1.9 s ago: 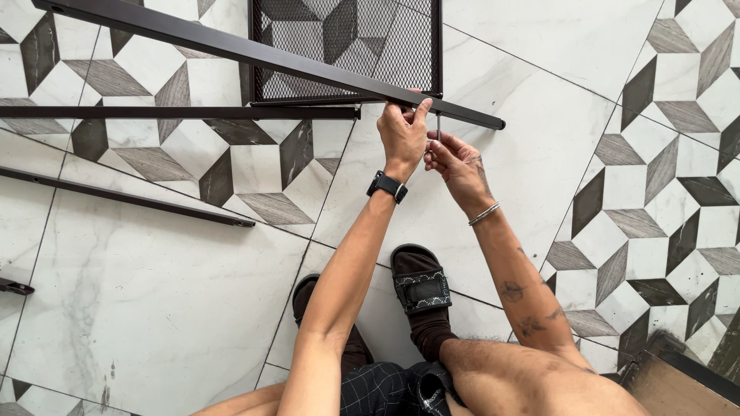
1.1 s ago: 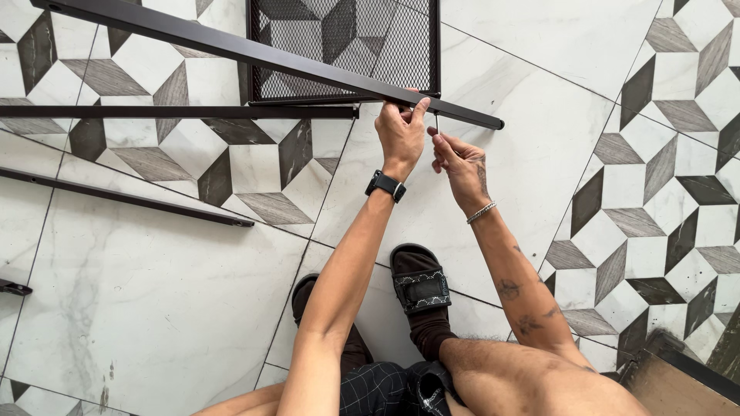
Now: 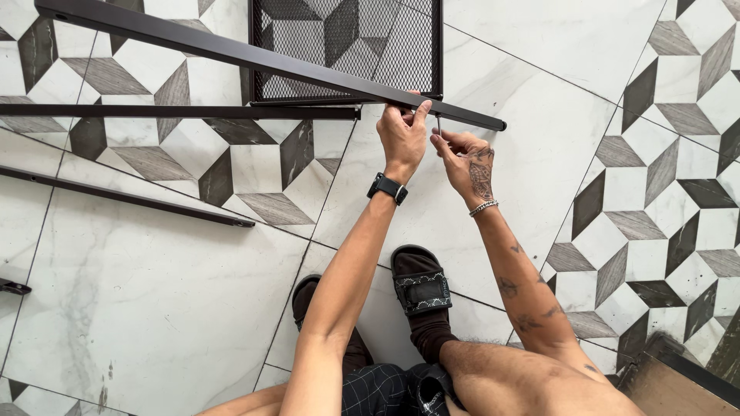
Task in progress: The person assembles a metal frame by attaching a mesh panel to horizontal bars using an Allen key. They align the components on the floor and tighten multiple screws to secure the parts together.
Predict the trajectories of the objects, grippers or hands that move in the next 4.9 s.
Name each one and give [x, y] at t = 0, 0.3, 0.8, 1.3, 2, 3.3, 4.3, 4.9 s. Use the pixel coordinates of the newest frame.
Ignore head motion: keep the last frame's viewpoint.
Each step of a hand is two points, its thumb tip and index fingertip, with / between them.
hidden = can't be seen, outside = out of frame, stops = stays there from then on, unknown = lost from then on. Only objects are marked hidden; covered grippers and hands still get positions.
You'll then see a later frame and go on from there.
black square metal bar: [272, 61] [271, 60] [274, 63] [273, 63] [272, 62] [271, 63] [275, 52] [280, 48]
right hand: [432, 137]/[435, 129] [432, 133]/[436, 123] [440, 139]/[429, 134] [441, 130]/[441, 131] [439, 124]/[436, 128] [448, 132]/[426, 131] [455, 140]/[433, 131] [433, 141]/[439, 129]

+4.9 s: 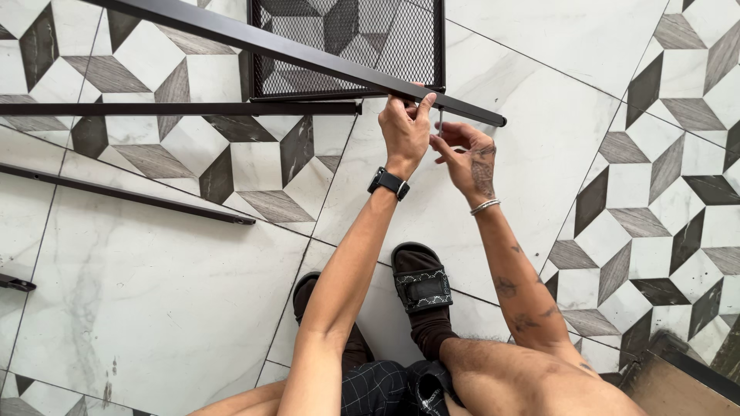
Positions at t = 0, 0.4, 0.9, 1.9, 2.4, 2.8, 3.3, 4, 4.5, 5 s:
black square metal bar: [277, 45] [273, 46] [270, 51] [270, 56] [269, 56] [270, 55] [270, 55] [280, 49] [263, 61] [272, 77]
silver Allen key: [441, 125] [443, 124] [438, 125] [439, 123] [440, 124] [441, 131] [437, 127] [439, 125] [435, 128] [452, 73]
left hand: [432, 93]/[423, 91] [432, 94]/[422, 93] [430, 96]/[420, 94] [429, 99]/[419, 96] [429, 98]/[419, 95] [428, 97]/[420, 93] [430, 98]/[420, 96] [432, 95]/[421, 93] [432, 103]/[420, 98] [422, 110]/[412, 105]
right hand: [432, 137]/[438, 126] [448, 135]/[435, 123] [435, 133]/[429, 125] [444, 126]/[434, 129] [444, 122]/[433, 123] [454, 139]/[430, 115] [448, 139]/[428, 124] [433, 135]/[432, 127] [431, 138]/[429, 136] [431, 72]/[443, 82]

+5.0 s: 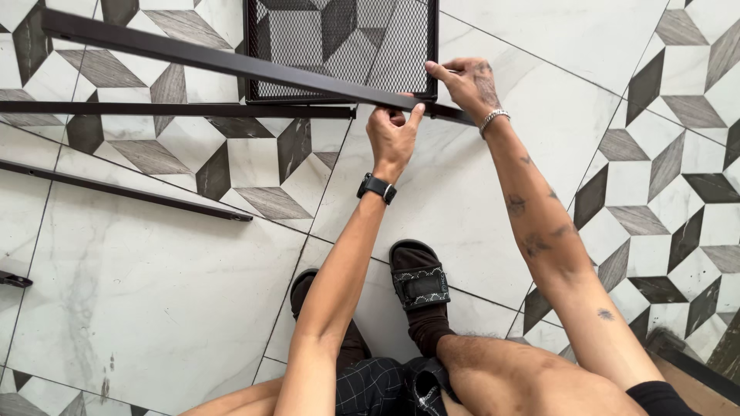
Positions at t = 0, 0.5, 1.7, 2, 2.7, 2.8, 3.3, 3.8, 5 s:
black square metal bar: [268, 72] [263, 80] [303, 82] [362, 116] stops
black mesh tray panel: [341, 49] [333, 52] [350, 56] [352, 62] stops
silver Allen key: [451, 69] [442, 67] hidden hidden hidden hidden [441, 131] [441, 130] [440, 140]
left hand: [420, 107]/[411, 101] [412, 110]/[404, 103] [431, 116]/[410, 118] [428, 119]/[402, 131] [424, 124]/[414, 122] [427, 117]/[415, 122] [427, 108]/[411, 116] stops
right hand: [430, 68]/[442, 78] [421, 63]/[427, 76] [435, 58]/[437, 81] [434, 61]/[452, 90] [481, 93]/[471, 92] [483, 117]/[467, 116] [445, 132]/[443, 129] [441, 131]/[444, 129] [440, 134]/[437, 133]

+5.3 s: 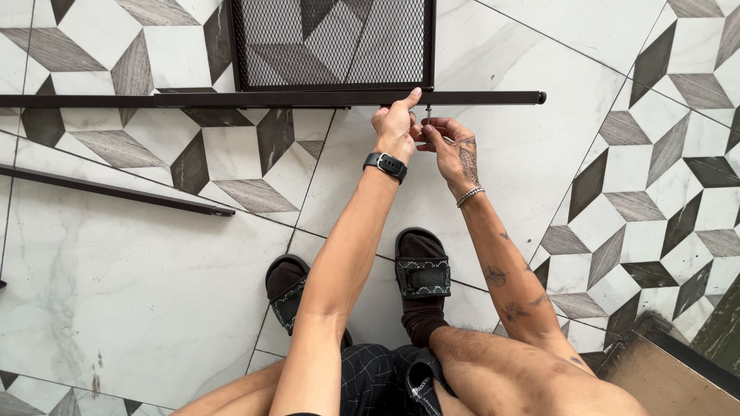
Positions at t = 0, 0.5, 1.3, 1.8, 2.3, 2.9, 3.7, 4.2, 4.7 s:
silver Allen key: [428, 124] [430, 129] [427, 128] [429, 129] [427, 126] [425, 129] [425, 135] [443, 113] [445, 126]
right hand: [428, 125]/[423, 123] [427, 122]/[426, 124] [422, 148]/[424, 117] [421, 142]/[427, 132] [430, 132]/[420, 126] [430, 130]/[424, 129] [429, 127]/[426, 127] [428, 108]/[422, 117] [422, 118]/[424, 122]

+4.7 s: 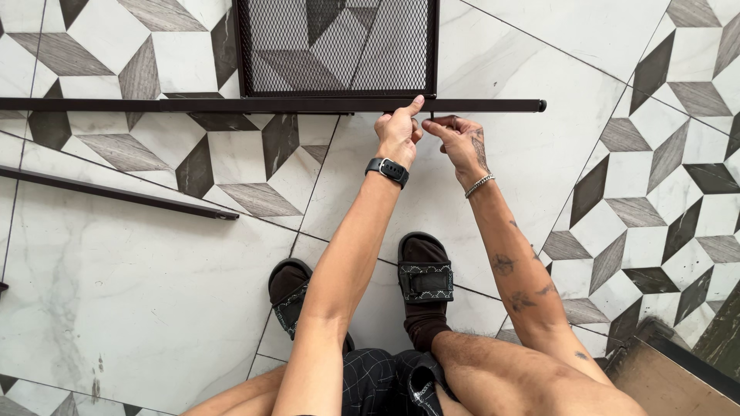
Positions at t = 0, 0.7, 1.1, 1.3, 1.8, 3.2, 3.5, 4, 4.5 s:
black square metal bar: [353, 104] [348, 112] [305, 99] [287, 92] [166, 189] [144, 317] [137, 309] stops
black square metal bar: [145, 105] [145, 105] [145, 105] [145, 105] [145, 105] [145, 105] [145, 105] [145, 105] [77, 101]
black mesh tray panel: [338, 49] [338, 49] [338, 49] [338, 49] [338, 49] [338, 49] [338, 49] [338, 49] [333, 18]
silver Allen key: [448, 132] [450, 150] hidden hidden hidden hidden hidden hidden hidden
small black screw: [432, 116] [439, 141] [468, 125] [395, 133] [238, 209] [193, 276] [180, 262] [268, 189] hidden
left hand: [420, 97]/[402, 108] [411, 111]/[406, 125] [404, 133]/[407, 136] [349, 120]/[355, 130] [182, 199]/[187, 206] [186, 313]/[184, 308] [198, 258]/[203, 240] [253, 172]/[263, 164] [224, 112]/[200, 86]
right hand: [425, 124]/[427, 127] [436, 151]/[441, 157] [469, 131]/[461, 144] [400, 139]/[399, 149] [245, 210]/[258, 219] [195, 278]/[202, 267] [190, 264]/[195, 255] [280, 172]/[286, 162] [326, 116]/[335, 93]

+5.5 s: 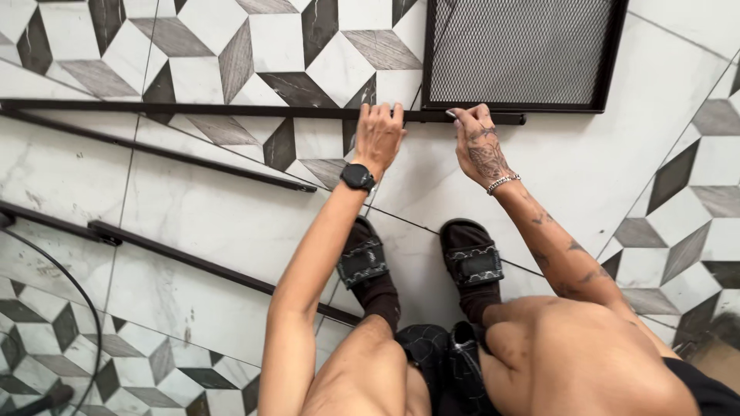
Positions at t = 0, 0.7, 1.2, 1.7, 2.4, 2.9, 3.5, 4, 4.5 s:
black square metal bar: [249, 110] [301, 101] [331, 103] [336, 107] [334, 113] [335, 110] [332, 112] stops
black mesh tray panel: [523, 55] [563, 62] stops
silver Allen key: [452, 114] [443, 132] [461, 126] [472, 128] [479, 125] [475, 130] stops
left hand: [404, 130]/[396, 104] [418, 117]/[413, 112] [446, 118]/[443, 103] [458, 119]/[475, 90] [447, 116]/[485, 87] [446, 112]/[476, 74] [455, 117]/[463, 106] stops
right hand: [460, 123]/[454, 113] [447, 140]/[443, 133] [461, 135]/[460, 135] [472, 135]/[469, 135] [476, 130]/[470, 128] [467, 144]/[467, 128] [462, 145]/[461, 144] [470, 144]/[465, 130] [467, 150]/[466, 153]

